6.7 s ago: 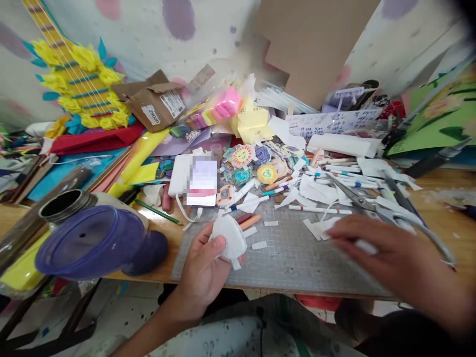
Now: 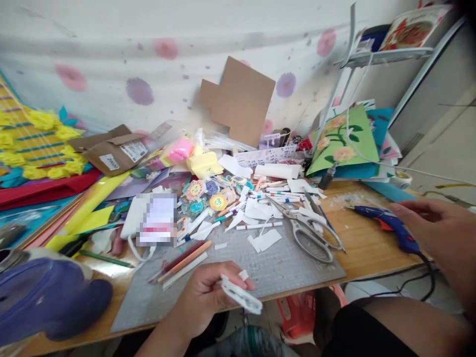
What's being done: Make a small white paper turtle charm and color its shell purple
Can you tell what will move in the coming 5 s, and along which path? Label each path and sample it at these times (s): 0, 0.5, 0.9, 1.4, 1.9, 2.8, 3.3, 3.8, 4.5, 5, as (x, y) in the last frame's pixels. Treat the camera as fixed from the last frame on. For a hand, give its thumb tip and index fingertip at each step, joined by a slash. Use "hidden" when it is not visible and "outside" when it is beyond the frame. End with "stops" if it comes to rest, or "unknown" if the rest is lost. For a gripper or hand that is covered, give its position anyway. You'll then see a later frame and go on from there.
white paper turtle charm: (242, 296) (253, 308) (249, 294) (248, 293) (247, 294) (246, 292) (234, 274) (229, 261) (240, 267) (242, 273)
thin blue paintbrush: hidden hidden hidden hidden hidden hidden hidden (357, 242) (316, 246) (306, 252)
blue hot glue gun: (388, 222) (371, 216) stops
left hand: (239, 297)/(247, 290) (248, 310)/(255, 300) (247, 298)/(251, 290) (244, 296)/(246, 291) (244, 297)/(245, 292) (242, 296)/(242, 291) (232, 277)/(236, 277) (227, 267)/(224, 249) (238, 277)/(236, 270) (244, 280)/(239, 276)
right hand: (383, 204)/(382, 215) (251, 285)/(256, 289) (265, 286)/(276, 293) (252, 285)/(253, 283) (259, 284)/(262, 295) (258, 278)/(252, 303) (304, 216)/(300, 216) (329, 211)/(327, 207) (297, 249)/(276, 243) (271, 263)/(259, 273)

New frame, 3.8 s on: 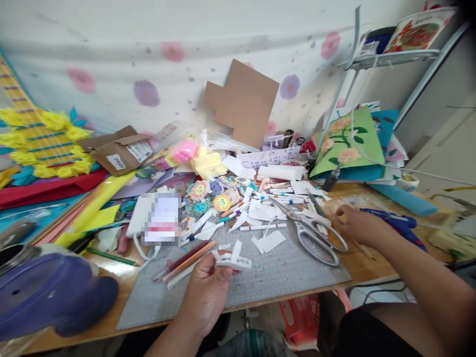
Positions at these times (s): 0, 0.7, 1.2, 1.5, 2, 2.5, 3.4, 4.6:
white paper turtle charm: (234, 261) (244, 268) (246, 274) (244, 273) (237, 272) (229, 291) (186, 268) (246, 283)
thin blue paintbrush: (362, 247) (324, 247) (313, 254) (309, 256) (314, 233) (274, 264) (251, 256) (301, 264)
small white paper strip: (224, 246) (224, 246) (224, 246) (224, 246) (224, 246) (224, 246) (222, 253) (257, 285)
left hand: (232, 267)/(229, 249) (242, 278)/(240, 271) (248, 281)/(243, 277) (246, 281)/(243, 278) (232, 272)/(233, 267) (233, 287)/(227, 288) (182, 265)/(188, 256) (236, 274)/(240, 274)
right hand: (333, 215)/(332, 210) (304, 251)/(283, 244) (277, 264)/(265, 274) (272, 263)/(263, 274) (293, 237)/(281, 240) (241, 270)/(243, 266) (232, 250)/(231, 253) (257, 282)/(265, 268)

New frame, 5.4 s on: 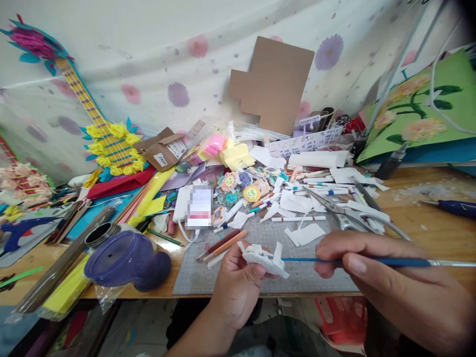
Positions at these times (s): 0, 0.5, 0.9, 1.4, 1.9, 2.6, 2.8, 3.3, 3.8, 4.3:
white paper turtle charm: (266, 262) (267, 261) (270, 262) (271, 261) (264, 250) (278, 270) (271, 258) stops
thin blue paintbrush: (387, 262) (381, 275) (375, 260) (327, 256) (337, 247) (377, 217) (386, 214) (347, 232) (351, 257) (363, 272)
left hand: (265, 267)/(255, 256) (269, 265)/(262, 250) (266, 259)/(263, 250) (273, 262)/(269, 258) (269, 255)/(260, 241) (277, 270)/(273, 262) (260, 243)/(261, 234) (306, 252)/(302, 263) (308, 288)/(316, 298) (312, 295)/(306, 321)
right hand: (346, 262)/(326, 259) (325, 270)/(310, 274) (324, 255)/(320, 266) (289, 264)/(291, 243) (302, 246)/(301, 223) (342, 211)/(326, 204) (348, 210)/(339, 212) (326, 232)/(331, 244) (330, 259)/(336, 270) (330, 282)/(334, 295)

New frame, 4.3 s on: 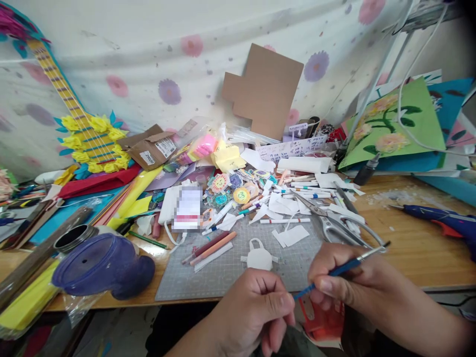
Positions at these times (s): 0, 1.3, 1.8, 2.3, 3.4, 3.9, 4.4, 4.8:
white paper turtle charm: (259, 260) (259, 260) (259, 260) (261, 259) (274, 261) (282, 261) (306, 267) (312, 272)
thin blue paintbrush: (341, 270) (354, 277) (287, 176) hidden hidden hidden hidden hidden
left hand: (295, 294)/(289, 320) (273, 316)/(249, 338) (228, 264)/(244, 249) (258, 276)/(264, 248) (270, 271)/(261, 247) (283, 279)/(268, 253) (259, 283)/(255, 273) (277, 249)/(290, 251)
right hand: (311, 281)/(315, 293) (330, 274)/(332, 294) (301, 187)/(285, 175) (324, 236)/(315, 237) (277, 259)/(270, 228) (286, 256)/(280, 232) (307, 262)/(294, 236) (313, 264)/(298, 242)

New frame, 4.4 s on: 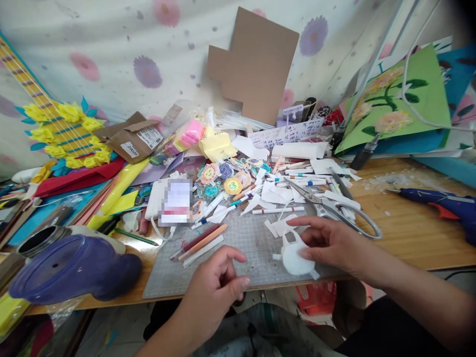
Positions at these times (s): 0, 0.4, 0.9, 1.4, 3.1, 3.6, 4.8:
white paper turtle charm: (297, 258) (304, 263) (299, 245) (291, 247) (293, 248) (285, 241) (287, 245)
white marker with purple tip: hidden hidden hidden hidden (362, 153) (330, 214) (326, 233)
left hand: (249, 277)/(245, 267) (268, 240)/(282, 241) (269, 209)/(277, 210) (259, 204)/(270, 205) (290, 264)/(298, 245) (294, 239)/(289, 220) (282, 254)/(285, 233)
right hand: (299, 253)/(286, 226) (305, 256)/(291, 232) (300, 241)/(287, 221) (364, 186)/(359, 188) (373, 152)/(367, 135) (319, 201)/(299, 216) (293, 234)/(305, 237)

